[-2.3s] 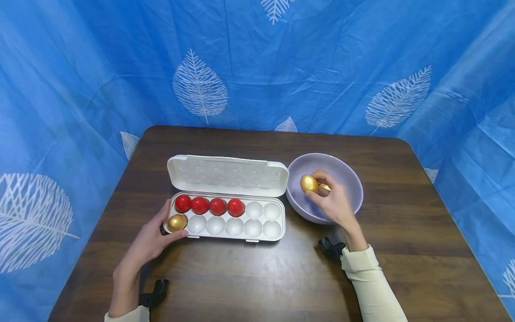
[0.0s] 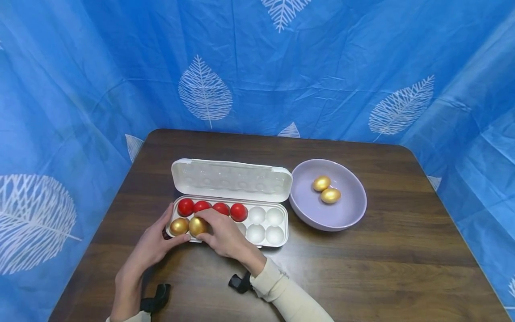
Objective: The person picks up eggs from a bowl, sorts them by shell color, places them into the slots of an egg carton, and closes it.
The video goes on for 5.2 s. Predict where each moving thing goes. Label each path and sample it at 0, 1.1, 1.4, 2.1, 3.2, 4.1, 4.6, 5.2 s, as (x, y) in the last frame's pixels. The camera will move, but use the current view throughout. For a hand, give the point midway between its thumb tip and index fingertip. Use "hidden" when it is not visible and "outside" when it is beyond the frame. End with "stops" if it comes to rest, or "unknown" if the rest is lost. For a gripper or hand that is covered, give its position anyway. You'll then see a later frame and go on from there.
right hand: (195, 228) (199, 225) (207, 219) (262, 216) (325, 193) (331, 196) (329, 197) (322, 194)

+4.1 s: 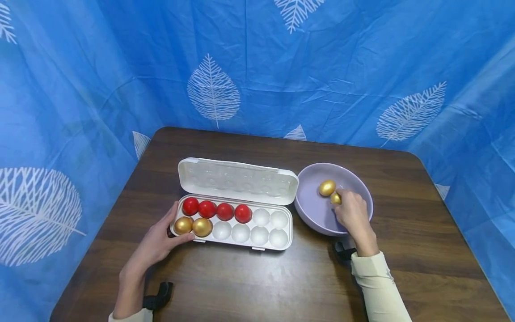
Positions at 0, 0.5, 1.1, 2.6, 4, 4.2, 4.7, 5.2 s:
golden egg: (336, 199) (335, 200) (328, 198) (226, 227) (222, 230) stops
right hand: (338, 200) (335, 201) (328, 198) (224, 229) (287, 219) (315, 207) (339, 186) (320, 189)

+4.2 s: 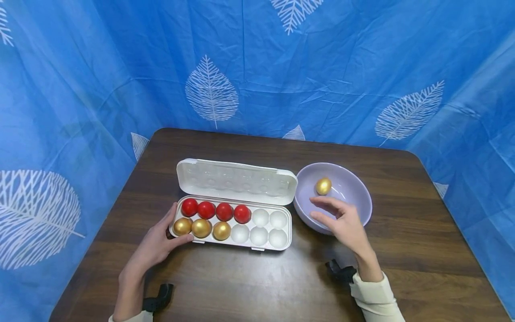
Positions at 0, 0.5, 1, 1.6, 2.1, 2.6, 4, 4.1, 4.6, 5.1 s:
golden egg: (323, 186) (323, 186) (322, 186) (328, 186) (322, 194) (319, 195) (287, 201) (275, 209) (242, 231) (238, 234)
right hand: (313, 207) (337, 186) (318, 189) (327, 189) (320, 195) (319, 197) (289, 206) (276, 214) (241, 235) (239, 235)

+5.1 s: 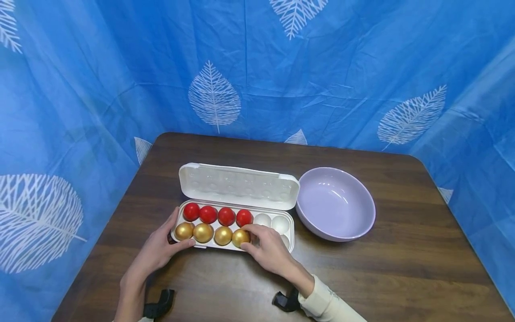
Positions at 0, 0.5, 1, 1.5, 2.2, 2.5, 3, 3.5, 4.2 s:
white egg carton with hinged lid: (238, 207) (238, 207) (238, 206) (235, 214) (235, 224) stops
left hand: (188, 223) (188, 223) (188, 222) (178, 219) (198, 226) (203, 232) stops
right hand: (241, 239) (245, 230) (302, 168) (286, 195) (261, 241) stops

